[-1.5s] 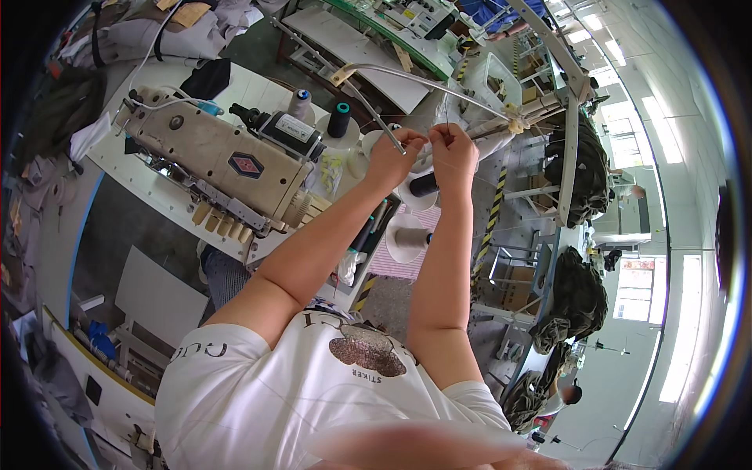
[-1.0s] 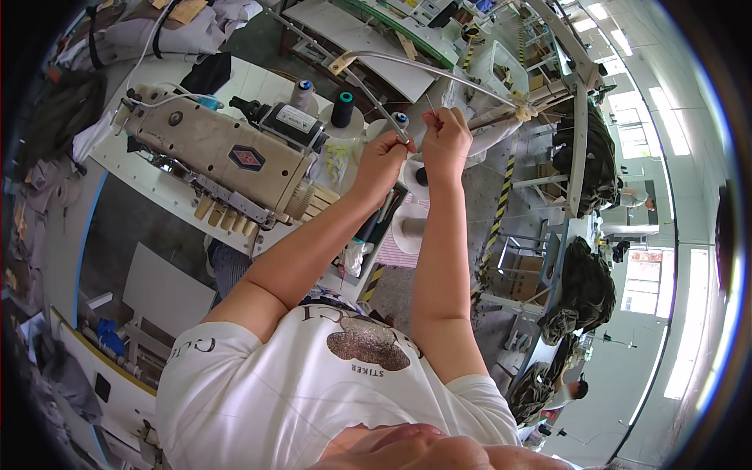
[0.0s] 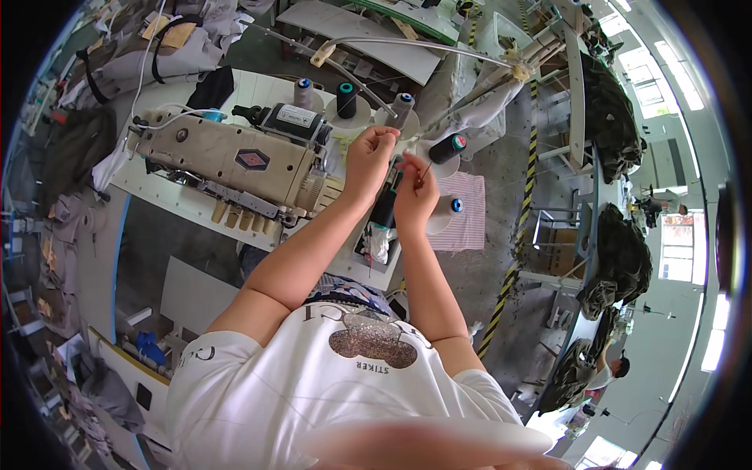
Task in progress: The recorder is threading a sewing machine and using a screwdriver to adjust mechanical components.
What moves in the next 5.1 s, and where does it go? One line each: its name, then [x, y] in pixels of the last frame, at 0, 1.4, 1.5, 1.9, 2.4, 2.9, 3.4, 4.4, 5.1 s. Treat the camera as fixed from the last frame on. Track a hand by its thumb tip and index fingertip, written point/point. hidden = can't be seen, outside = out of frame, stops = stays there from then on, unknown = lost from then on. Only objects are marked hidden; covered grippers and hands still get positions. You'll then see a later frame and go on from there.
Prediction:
red-handled screwdriver: [421, 176] hidden hidden [437, 186] [437, 184] [437, 182] [437, 181] [435, 170] [431, 166]
thread snips: hidden [390, 231] [392, 227] [405, 163] [408, 161] [409, 163] [408, 159] [406, 154] [401, 152]
left hand: [393, 134]/[398, 133] [392, 144]/[395, 148] stops
right hand: [411, 167]/[407, 157] [385, 241]/[390, 236] [392, 235]/[394, 227] [409, 173]/[404, 167] [394, 173]/[389, 172] [390, 178]/[402, 176] [410, 172]/[397, 178] [406, 163]/[397, 168] [403, 165]/[396, 168]

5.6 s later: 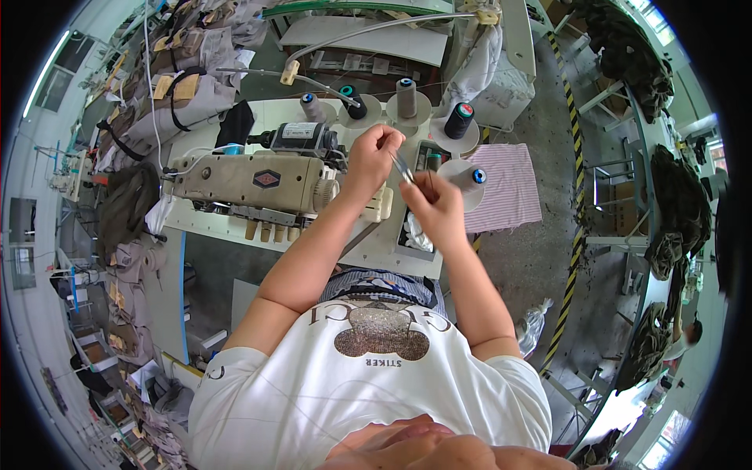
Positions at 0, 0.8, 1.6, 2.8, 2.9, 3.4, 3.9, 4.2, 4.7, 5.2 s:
red-handled screwdriver: [432, 190] hidden hidden hidden hidden [452, 85] [463, 72] [470, 64] stops
thread snips: [403, 169] [411, 231] [420, 238] stops
sewing thread: [396, 137] [463, 103] [435, 117] [461, 102] [462, 100] [439, 95] [450, 73] [450, 64] [450, 68] [457, 76]
left hand: [399, 134]/[400, 136] [458, 108]/[458, 104] [430, 110]/[435, 111] [440, 117]/[446, 125] [437, 116]/[442, 124] [436, 97]/[438, 105] [435, 81]/[444, 76] [443, 72]/[446, 58] [443, 82]/[448, 73] [451, 82]/[452, 77]
right hand: [405, 190]/[407, 192] [409, 239]/[418, 235] [457, 138]/[455, 134] [481, 85]/[485, 82] [487, 87]/[486, 81] [447, 101]/[442, 99] [459, 76]/[457, 77] [451, 70]/[450, 72] [455, 72]/[456, 77] [463, 75]/[465, 79]

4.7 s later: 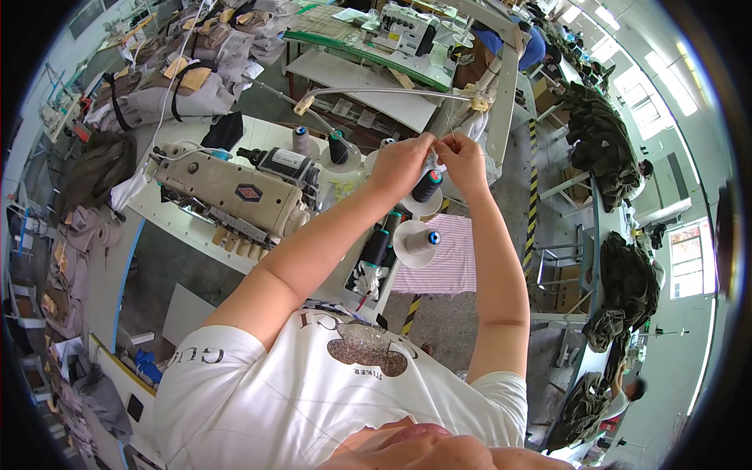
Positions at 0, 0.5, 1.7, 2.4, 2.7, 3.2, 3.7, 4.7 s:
red-handled screwdriver: [452, 139] [454, 143] [444, 144] [440, 152] hidden hidden hidden [413, 217]
thread snips: [365, 283] [365, 283] [365, 283] [365, 283] [365, 283] [361, 279] [364, 280] [387, 204]
sewing thread: [435, 140] [439, 148] [429, 154] [420, 159] [409, 173] [396, 190] [389, 194] [385, 200]
left hand: [425, 150]/[432, 144] [432, 152]/[434, 148] [422, 156]/[417, 164] [411, 168]/[402, 182] [407, 173]/[404, 184] [392, 188]/[395, 191] [385, 193]/[389, 195] [381, 205]/[384, 205]
right hand: [438, 144]/[437, 148] [444, 148]/[444, 152] [439, 150]/[441, 148] [437, 155]/[435, 148] [512, 233]/[512, 222] [360, 284]/[364, 282] [369, 281]/[372, 280] [389, 203]/[383, 218]

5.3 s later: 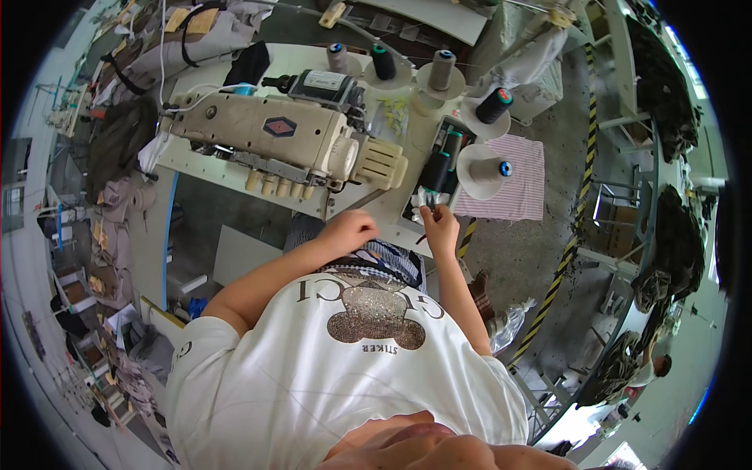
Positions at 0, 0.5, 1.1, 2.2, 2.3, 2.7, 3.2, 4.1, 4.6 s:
red-handled screwdriver: hidden hidden hidden [241, 208] [243, 219] [236, 244] [236, 242] [237, 228] [223, 185]
thread snips: [427, 203] [406, 201] hidden hidden hidden hidden hidden hidden hidden
black fabric piece: [248, 66] [248, 66] [248, 66] [216, 115] [212, 118] [205, 128] stops
left hand: [373, 234]/[370, 230] [214, 226]/[207, 221] [210, 148]/[205, 132] [203, 138]/[204, 130] [194, 136]/[197, 129] [206, 149]/[205, 137] unknown
right hand: [425, 206]/[433, 212] [433, 208]/[439, 200] [322, 257]/[324, 254] [237, 205]/[237, 202] [237, 217]/[238, 213] [232, 244]/[233, 241] [234, 246]/[235, 241] [237, 232]/[236, 223] [218, 190]/[220, 181]

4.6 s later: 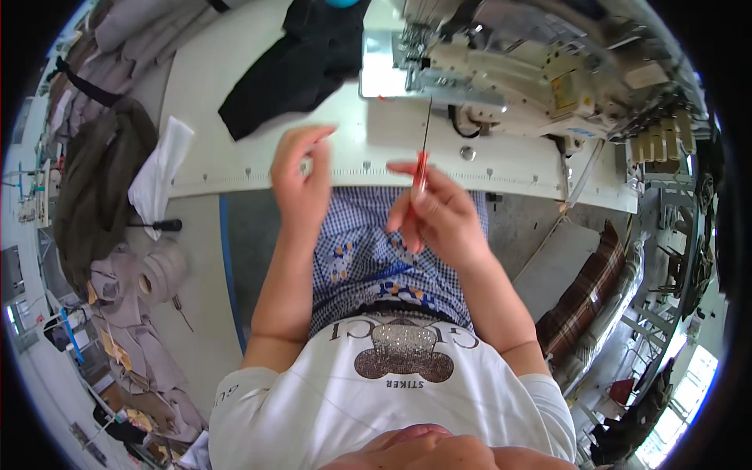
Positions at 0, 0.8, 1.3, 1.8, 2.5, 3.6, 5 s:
red-handled screwdriver: [421, 172] [426, 112] [426, 104] [429, 101] [431, 97] [435, 96] [462, 99]
left hand: [321, 141]/[327, 129] [416, 63]/[424, 68] [406, 59]/[418, 76] [404, 56]/[419, 77] [405, 54]/[422, 67] [409, 54]/[423, 65] [445, 72]/[460, 91]
right hand: [417, 185]/[392, 169] [436, 121]/[409, 129] [438, 112]/[418, 127] [440, 107]/[416, 115] [442, 106]/[418, 110] [444, 104]/[437, 137] [443, 95]/[452, 99]

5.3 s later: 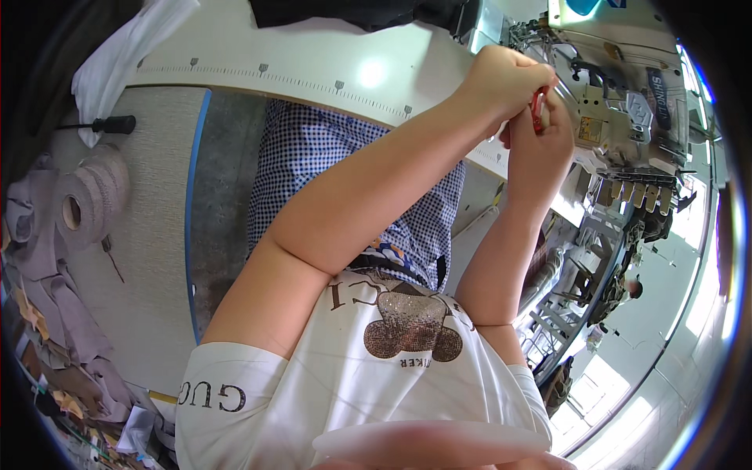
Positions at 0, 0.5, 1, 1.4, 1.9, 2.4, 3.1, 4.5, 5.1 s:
red-handled screwdriver: [539, 106] [524, 102] [532, 99] [538, 90] [525, 102] [540, 94] [543, 105] [545, 109] [542, 104]
left hand: [547, 82]/[546, 92] [537, 62]/[548, 77] [543, 78]/[535, 80] [544, 74]/[539, 75] [535, 72]/[534, 72] [552, 82]/[544, 81] [555, 93]/[550, 89] [549, 86]/[551, 96] [521, 27]/[513, 29]
right hand: [533, 97]/[531, 93] [541, 114]/[513, 105] [535, 103]/[517, 107] [543, 110]/[515, 115] [531, 107]/[508, 115] [550, 110]/[528, 114] [552, 107]/[536, 101] [554, 102]/[536, 100] [554, 99]/[524, 84]

